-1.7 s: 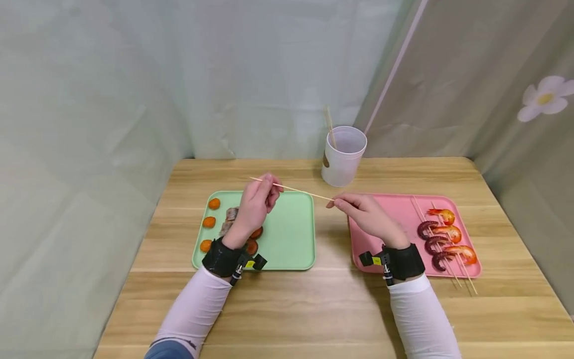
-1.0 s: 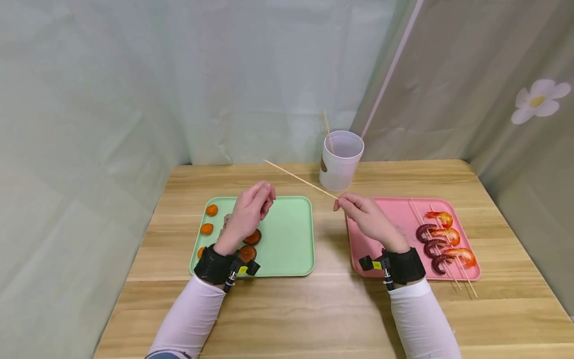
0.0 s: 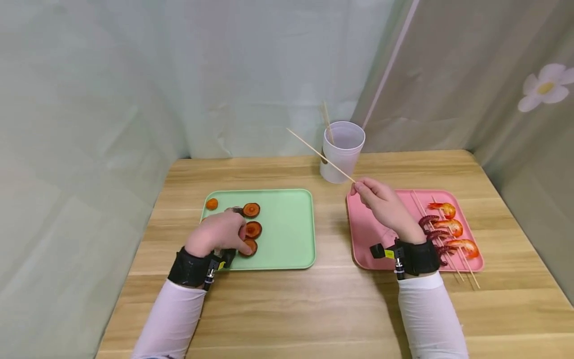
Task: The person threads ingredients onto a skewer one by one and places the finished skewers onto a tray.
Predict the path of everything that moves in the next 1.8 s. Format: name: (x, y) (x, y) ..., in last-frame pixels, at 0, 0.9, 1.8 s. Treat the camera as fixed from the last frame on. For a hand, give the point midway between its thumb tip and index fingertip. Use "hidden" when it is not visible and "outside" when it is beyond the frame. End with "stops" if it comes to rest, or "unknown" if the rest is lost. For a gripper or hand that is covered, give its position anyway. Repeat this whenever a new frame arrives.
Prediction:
brown mushroom cap: (249, 247) (251, 244) (269, 171)
left hand: (235, 249) (233, 244) (264, 165)

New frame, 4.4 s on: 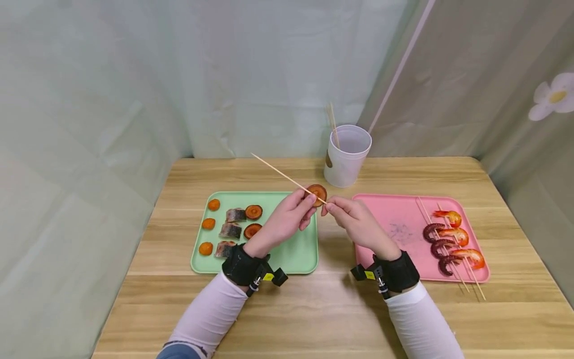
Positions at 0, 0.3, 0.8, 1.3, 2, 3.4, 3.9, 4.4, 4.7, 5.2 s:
bamboo skewer: (294, 182) (294, 183) (293, 182) (307, 170) (315, 165) (313, 166) (312, 168) (313, 167) stops
brown mushroom cap: (317, 194) (316, 195) (316, 194) (326, 185) (333, 182) (332, 183) (332, 183) (333, 183) (332, 181) (338, 182)
brown mushroom cap: (252, 230) (252, 230) (252, 230) (252, 230) (252, 230) (259, 231) (261, 233) (262, 218) (266, 190) (278, 177)
left hand: (307, 201) (307, 201) (306, 200) (280, 182) (251, 214) (246, 234) (249, 234) (258, 216) (266, 185) (267, 171)
right hand: (316, 210) (316, 212) (315, 210) (323, 202) (330, 198) (329, 199) (330, 200) (331, 198) (331, 198) (337, 198)

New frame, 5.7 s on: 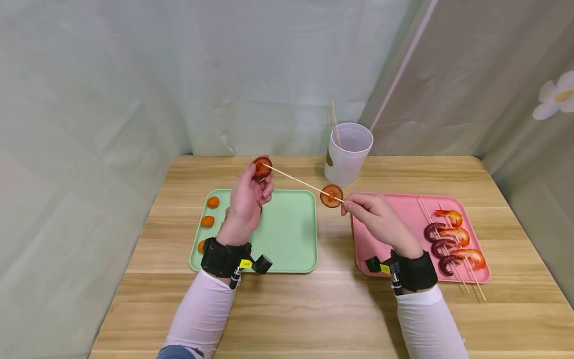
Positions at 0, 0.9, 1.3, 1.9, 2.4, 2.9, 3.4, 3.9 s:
bamboo skewer: (308, 185) (304, 187) (297, 182) (296, 182) (298, 181) (301, 181) (307, 177) (314, 172)
brown mushroom cap: (332, 195) (328, 197) (317, 195) (317, 196) (320, 191) (322, 190) (327, 186) (334, 182)
brown mushroom cap: (261, 168) (264, 167) (298, 181) (299, 182) (301, 181) (302, 182) (306, 178) (312, 173)
left hand: (250, 164) (255, 161) (289, 177) (291, 175) (289, 172) (288, 173) (286, 173) (262, 170)
right hand: (335, 209) (329, 211) (315, 212) (316, 212) (319, 206) (321, 203) (326, 200) (331, 196)

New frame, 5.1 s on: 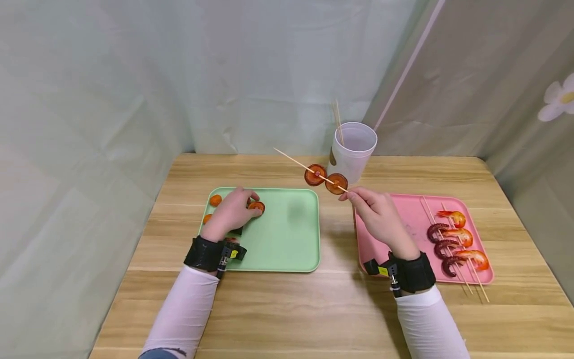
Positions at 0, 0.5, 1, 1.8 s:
brown mushroom cap: (256, 207) (257, 209) (256, 199) (255, 162)
left hand: (250, 207) (250, 212) (250, 199) (252, 156)

